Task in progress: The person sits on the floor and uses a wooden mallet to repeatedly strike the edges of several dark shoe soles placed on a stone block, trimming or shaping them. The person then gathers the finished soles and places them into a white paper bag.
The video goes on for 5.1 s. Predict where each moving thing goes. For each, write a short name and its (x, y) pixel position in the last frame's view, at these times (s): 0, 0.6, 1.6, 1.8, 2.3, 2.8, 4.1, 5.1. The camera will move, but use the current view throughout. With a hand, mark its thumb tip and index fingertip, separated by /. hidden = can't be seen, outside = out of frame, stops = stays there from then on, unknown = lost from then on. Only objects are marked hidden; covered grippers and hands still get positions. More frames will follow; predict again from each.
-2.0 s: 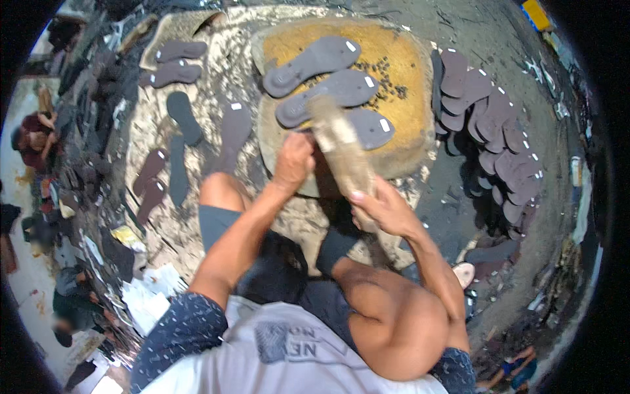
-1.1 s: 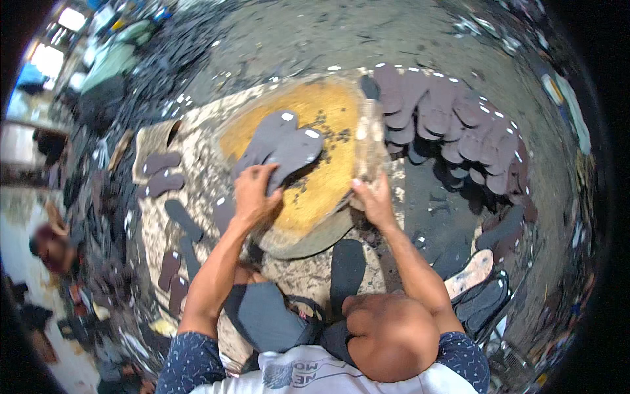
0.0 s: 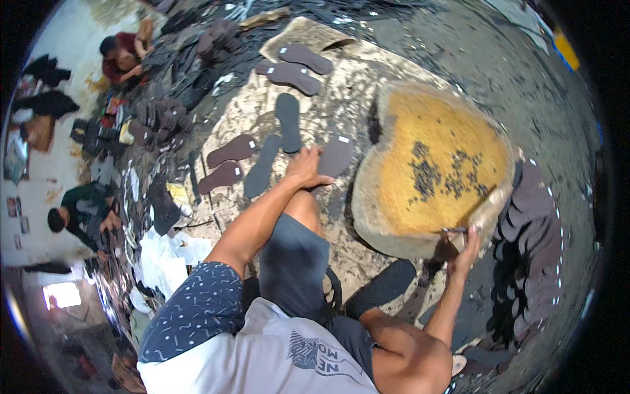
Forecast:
wooden mallet: (484, 217) (486, 211) (485, 212) (487, 215) (484, 209) (478, 214) (453, 230) (453, 235)
metal hole punch: (454, 230) (458, 232) (458, 232) (460, 233) (452, 229) (447, 229) (424, 181) (441, 202)
dark shoe sole: (333, 161) (333, 161) (333, 161) (333, 161) (328, 146) (442, 126) (430, 142) (430, 142)
dark shoe sole: (262, 165) (286, 114) (268, 137) (299, 129) (312, 131) (449, 120) (435, 170) (435, 170)
dark shoe sole: (288, 121) (286, 112) (270, 135) (302, 127) (313, 131) (440, 116) (412, 207) (412, 207)
left hand: (330, 183)/(317, 152) (293, 134)/(280, 120) (282, 149)/(263, 130) (310, 152)/(289, 123) (319, 169)/(306, 130) (418, 143)/(434, 118) (433, 194)/(431, 191) (439, 213)/(443, 204)
right hand: (473, 228)/(465, 225) (476, 225)/(468, 227) (480, 229)/(471, 229) (479, 228)/(470, 228) (473, 225)/(466, 224) (467, 226)/(462, 219) (442, 247)/(440, 242) (445, 271)/(460, 253)

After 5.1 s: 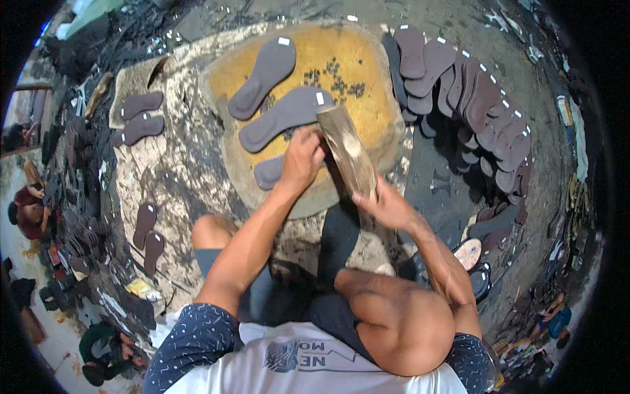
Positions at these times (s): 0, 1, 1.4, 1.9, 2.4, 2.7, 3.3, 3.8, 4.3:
wooden mallet: (348, 156) (391, 85) (336, 115) (351, 113) (352, 114) (379, 46) (321, 84) (303, 97) (303, 43)
metal hole punch: (318, 133) (291, 92) (304, 100) (264, 63) (274, 55) (277, 58) (249, 56) (234, 89) (236, 87)
left hand: (325, 145)/(321, 134) (302, 99)/(298, 97) (304, 108)/(300, 102) (273, 67)/(269, 66) (283, 57)/(281, 58) (286, 63)/(283, 60) (258, 53)/(261, 55) (235, 84)/(240, 86) (242, 90)/(241, 88)
right hand: (365, 194)/(370, 165) (413, 108)/(394, 109) (342, 143)/(338, 146) (355, 133)/(351, 131) (360, 128)/(355, 129) (394, 78)/(389, 63) (327, 101)/(326, 100) (308, 111)/(309, 112) (325, 50)/(317, 65)

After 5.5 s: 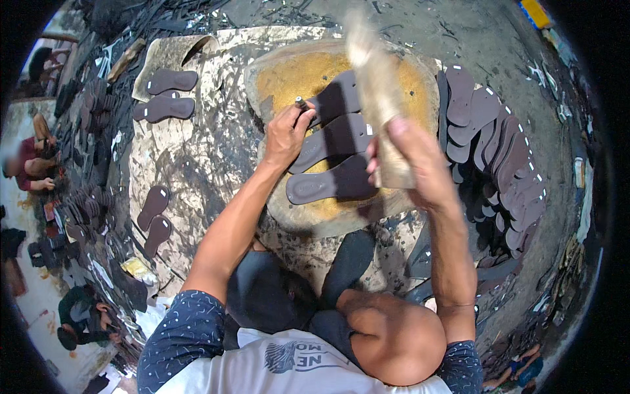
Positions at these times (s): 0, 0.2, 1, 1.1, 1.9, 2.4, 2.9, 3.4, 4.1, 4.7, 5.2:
wooden mallet: (379, 103) (457, 150) (378, 138) (417, 114) (356, 171) (363, 170) (383, 175) (377, 174) (371, 188) (505, 208) (365, 206)
metal hole punch: (302, 105) (328, 111) (297, 126) (291, 129) (302, 141) (271, 140) (308, 134) (336, 144) (307, 161) (317, 156) (300, 158)
left hand: (310, 113)/(308, 107) (326, 119)/(326, 110) (302, 129)/(302, 127) (298, 133)/(296, 130) (304, 143)/(306, 139) (276, 141)/(276, 135) (314, 139)/(313, 135) (326, 152)/(325, 143) (309, 162)/(310, 156) (321, 170)/(317, 164) (311, 162)/(314, 159)
right hand: (396, 121)/(379, 131) (369, 167)/(378, 147) (396, 154)/(380, 161) (446, 144)/(415, 135) (361, 192)/(356, 191) (368, 189)/(359, 190) (389, 194)/(377, 196) (378, 223)/(385, 194) (376, 209)/(368, 206) (496, 244)/(469, 197) (371, 231)/(365, 226)

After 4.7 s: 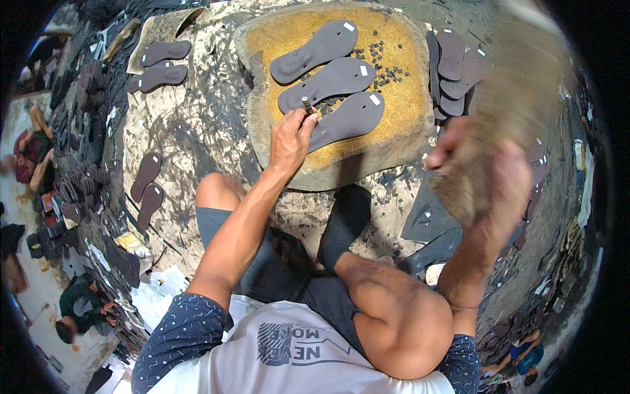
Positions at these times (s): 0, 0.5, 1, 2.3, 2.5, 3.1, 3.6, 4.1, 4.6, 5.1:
wooden mallet: (502, 113) (359, 156) (360, 158) (416, 123) (408, 116) (409, 100) (415, 121) (429, 120) (426, 119) (423, 122)
metal hole punch: (308, 106) (291, 107) (318, 123) hidden hidden hidden (391, 148) (405, 150) (404, 155) (401, 162)
dark shoe sole: (315, 50) (315, 50) (315, 50) (315, 50) (324, 44) (556, 165) hidden hidden hidden hidden
dark shoe sole: (328, 83) (328, 83) (328, 83) (353, 81) (352, 62) (562, 171) hidden hidden hidden hidden
dark shoe sole: (343, 121) (343, 121) (343, 121) (348, 76) (351, 61) (575, 181) hidden hidden hidden hidden
dark brown shoe sole: (150, 205) (150, 205) (150, 205) (150, 205) (150, 205) (150, 205) (150, 205) (157, 190) (131, 97) (140, 69)
dark brown shoe sole: (146, 176) (146, 176) (146, 176) (146, 176) (146, 176) (146, 176) (146, 176) (146, 176) (137, 96) (146, 70)
left hand: (312, 120)/(308, 115) (302, 109)/(305, 109) (325, 133)/(322, 127) (316, 114)/(320, 83) (309, 94)/(313, 63) (537, 184)/(535, 132) (222, 100)/(220, 95) (163, 204)/(150, 183) (153, 110)/(132, 107) (171, 75)/(138, 83)
right hand: (500, 146)/(463, 112) (366, 181)/(360, 179) (369, 177)/(362, 178) (397, 149)/(403, 137) (389, 139)/(396, 127) (387, 136)/(391, 124) (410, 142)/(402, 141) (425, 140)/(415, 141) (421, 143)/(414, 144) (421, 150)/(413, 149)

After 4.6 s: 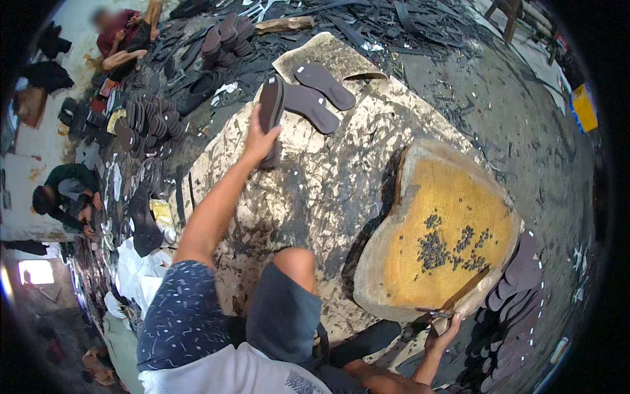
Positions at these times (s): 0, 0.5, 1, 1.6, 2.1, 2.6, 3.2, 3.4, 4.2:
wooden mallet: (472, 298) (469, 299) (468, 306) (467, 303) (468, 304) (468, 293) (464, 290) (460, 282) (461, 296)
metal hole punch: (440, 314) (435, 318) (435, 327) (432, 322) (433, 322) (435, 305) (430, 298) hidden hidden
dark brown shoe sole: (271, 104) (293, 85) (311, 86) (311, 81) (325, 69) (307, 163) (306, 176) (331, 161) (424, 268)
dark brown shoe sole: (275, 106) (298, 87) (314, 94) (319, 83) (331, 72) (301, 162) (307, 181) (337, 168) (442, 249)
dark shoe sole: (308, 105) (308, 105) (313, 103) (324, 85) (336, 79) (295, 155) (309, 182) (339, 169) (454, 207)
dark shoe sole: (326, 86) (326, 86) (326, 86) (336, 90) (334, 109) (292, 149) (309, 180) (333, 166) (293, 185)
left hand: (276, 130)/(257, 107) (312, 111)/(278, 89) (290, 117)/(303, 82) (327, 72)/(290, 95) (340, 89)/(310, 77) (315, 188)/(285, 158) (304, 201)/(290, 171) (321, 193)/(321, 160) (407, 280)/(424, 266)
right hand: (458, 314)/(451, 310) (454, 319)/(449, 313) (457, 323)/(449, 318) (454, 320)/(450, 312) (456, 320)/(449, 315) (456, 308)/(448, 302) (451, 304)/(450, 295) (441, 300)/(444, 290) (441, 312)/(447, 300)

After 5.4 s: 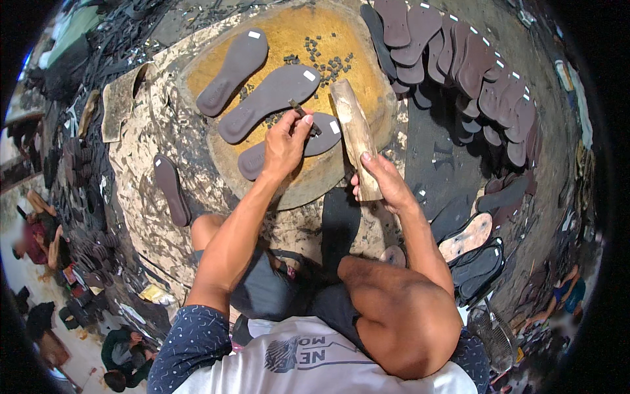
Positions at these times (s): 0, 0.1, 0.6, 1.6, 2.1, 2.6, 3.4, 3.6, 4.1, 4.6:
wooden mallet: (356, 140) (354, 140) (509, 193) (377, 83) (336, 105) (332, 101) (286, 59) (265, 59) (263, 61) (262, 80)
metal hole punch: (304, 117) (304, 119) (317, 123) (287, 72) (291, 75) (238, 42) (220, 65) (238, 86) (209, 84) (217, 85)
left hand: (310, 118)/(308, 113) (310, 120)/(308, 116) (323, 134)/(321, 125) (294, 76)/(290, 75) (286, 74)/(285, 74) (244, 41)/(244, 44) (221, 59)/(224, 57) (241, 85)/(246, 86) (213, 83)/(215, 83) (219, 86)/(216, 87)
right hand: (363, 154)/(356, 160) (363, 155)/(356, 161) (410, 182)/(406, 135) (396, 111)/(381, 112) (343, 125)/(342, 130) (341, 114)/(338, 123) (288, 68)/(288, 71) (269, 79)/(270, 76) (271, 68)/(276, 81) (274, 98)/(279, 102)

